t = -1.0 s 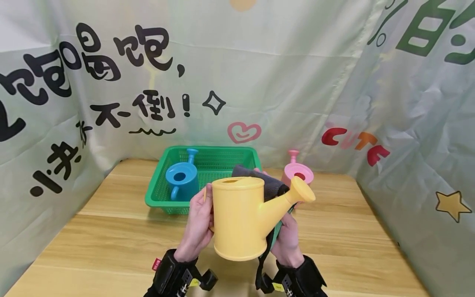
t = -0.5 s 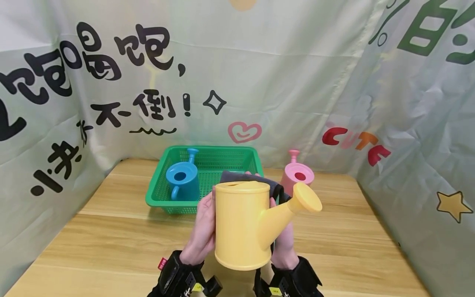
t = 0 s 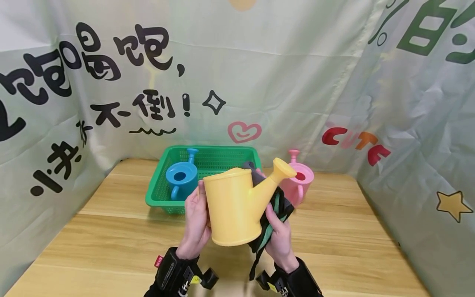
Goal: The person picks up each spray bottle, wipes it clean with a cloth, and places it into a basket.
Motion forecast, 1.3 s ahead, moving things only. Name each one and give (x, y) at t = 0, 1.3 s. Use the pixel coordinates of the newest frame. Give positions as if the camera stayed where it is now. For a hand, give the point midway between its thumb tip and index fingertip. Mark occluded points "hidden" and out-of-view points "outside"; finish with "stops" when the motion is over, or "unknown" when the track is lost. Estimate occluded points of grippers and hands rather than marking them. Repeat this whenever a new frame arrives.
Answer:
yellow watering can: (235, 207) (241, 219)
left hand: (213, 181) (223, 188)

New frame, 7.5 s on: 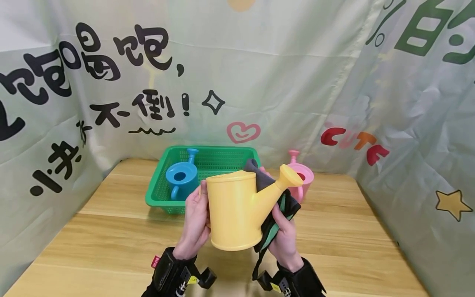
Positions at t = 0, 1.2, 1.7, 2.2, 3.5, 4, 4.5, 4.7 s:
yellow watering can: (236, 210) (237, 212) (239, 212) (235, 210) (249, 181) (253, 181) (259, 185) (258, 183)
gray and green cloth: (281, 208) hidden (282, 203) hidden (273, 198) (275, 198) (290, 205) (284, 205)
left hand: (216, 182) (218, 183) (222, 186) (213, 183) (240, 207) (252, 216) (259, 225) (259, 224)

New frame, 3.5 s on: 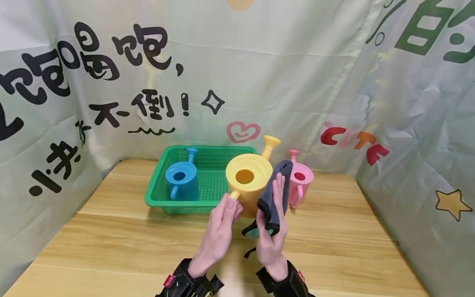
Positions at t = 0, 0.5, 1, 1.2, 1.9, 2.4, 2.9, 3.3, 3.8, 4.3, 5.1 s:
yellow watering can: (249, 181) (252, 181) (259, 185) (257, 183) (255, 183) (259, 186) (258, 185) (258, 187) stops
gray and green cloth: (272, 198) (275, 198) (289, 205) (284, 204) (285, 201) (289, 201) (290, 204) (293, 201) stops
left hand: (240, 207) (252, 216) (259, 225) (259, 224) (255, 224) (254, 227) (258, 228) (262, 230) (263, 233) (263, 234) (259, 232)
right hand: (272, 196) (275, 196) (298, 188) (297, 190) (295, 182) (298, 183) (296, 190) (296, 186) (296, 183) stops

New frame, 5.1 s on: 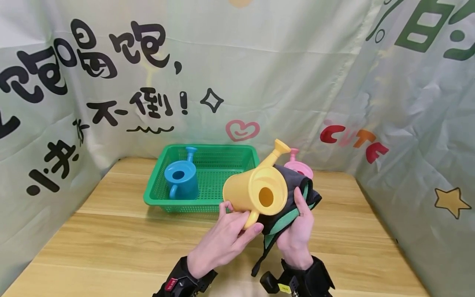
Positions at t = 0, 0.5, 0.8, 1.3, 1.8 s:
yellow watering can: (258, 189) (255, 187) (251, 185) (263, 186) (249, 171)
gray and green cloth: (292, 197) (292, 195) (293, 195) (292, 200) (274, 204)
left hand: (258, 231) (241, 216) (232, 204) (248, 215) (240, 200)
right hand: (296, 181) (306, 177) (309, 174) (299, 182) (290, 185)

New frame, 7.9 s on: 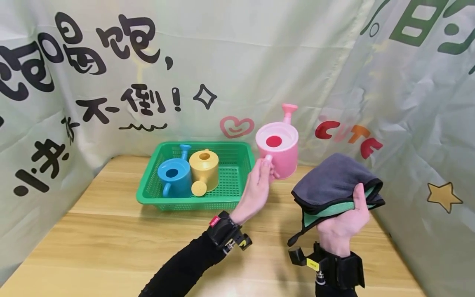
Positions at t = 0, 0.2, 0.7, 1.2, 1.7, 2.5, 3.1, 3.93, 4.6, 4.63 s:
gray and green cloth: (334, 188) (324, 188) (294, 187) (280, 185) (281, 192) (285, 191) (283, 195) (298, 199) (301, 195) (301, 195)
pink watering can: (278, 148) (270, 164) (264, 181) (257, 184) (252, 174) (259, 180) (259, 180) (267, 189) stops
left hand: (277, 166) (261, 173) (248, 193) (247, 201) (248, 200) (255, 211) (261, 213) (268, 224) stops
right hand: (357, 176) (346, 173) (304, 171) (282, 178) (259, 193) (287, 178) (288, 182) (307, 179) stops

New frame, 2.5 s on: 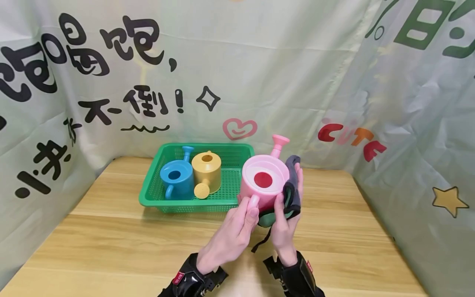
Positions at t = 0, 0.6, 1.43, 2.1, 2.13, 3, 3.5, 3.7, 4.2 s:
gray and green cloth: (290, 194) (288, 199) (303, 202) (306, 198) (306, 198) (303, 201) stops
pink watering can: (264, 182) (264, 183) (272, 191) (273, 191) (273, 191) (272, 187) stops
left hand: (260, 215) (266, 216) (273, 227) (272, 228) (272, 228) (270, 225) stops
right hand: (293, 181) (293, 185) (312, 182) (311, 179) (312, 179) (310, 182) (303, 181) (302, 180) (306, 181)

